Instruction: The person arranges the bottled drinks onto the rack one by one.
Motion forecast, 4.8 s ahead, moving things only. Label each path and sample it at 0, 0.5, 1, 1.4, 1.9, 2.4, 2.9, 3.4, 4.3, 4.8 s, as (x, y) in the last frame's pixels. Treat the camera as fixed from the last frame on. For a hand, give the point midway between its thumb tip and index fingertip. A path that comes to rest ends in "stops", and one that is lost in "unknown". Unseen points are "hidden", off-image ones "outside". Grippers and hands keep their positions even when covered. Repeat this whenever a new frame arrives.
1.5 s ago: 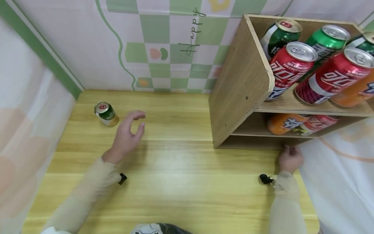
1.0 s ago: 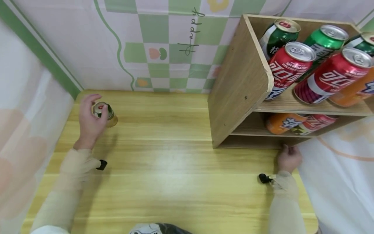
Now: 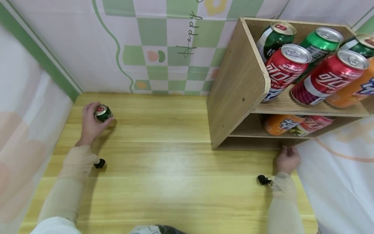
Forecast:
green and gold drink can: (105, 116) (105, 116) (105, 117) (105, 120) (105, 124) (108, 132) (115, 139) (121, 145) (151, 146) (167, 143)
left hand: (114, 111) (114, 111) (114, 112) (114, 114) (113, 119) (117, 128) (125, 137) (132, 144) (165, 146) (180, 144)

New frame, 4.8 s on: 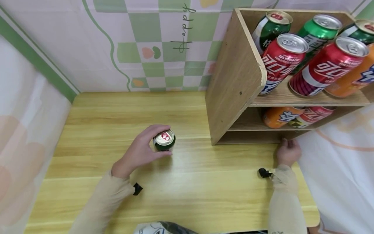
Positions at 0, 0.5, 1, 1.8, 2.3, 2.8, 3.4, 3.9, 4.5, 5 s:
green and gold drink can: (165, 141) (180, 138) (198, 140) (234, 145) (253, 138) (265, 128) (264, 119) (262, 115) (258, 115) (257, 115)
left hand: (178, 142) (195, 138) (214, 141) (251, 147) (270, 140) (280, 126) (276, 117) (274, 112) (265, 114) (261, 114)

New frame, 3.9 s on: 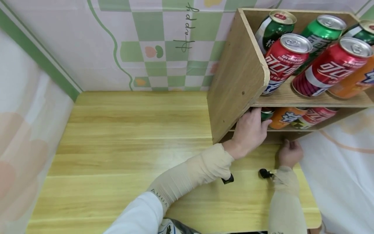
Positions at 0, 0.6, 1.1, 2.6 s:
green and gold drink can: (264, 116) (261, 115) (259, 115) (255, 115)
left hand: (276, 113) (268, 115) (264, 115) (259, 136)

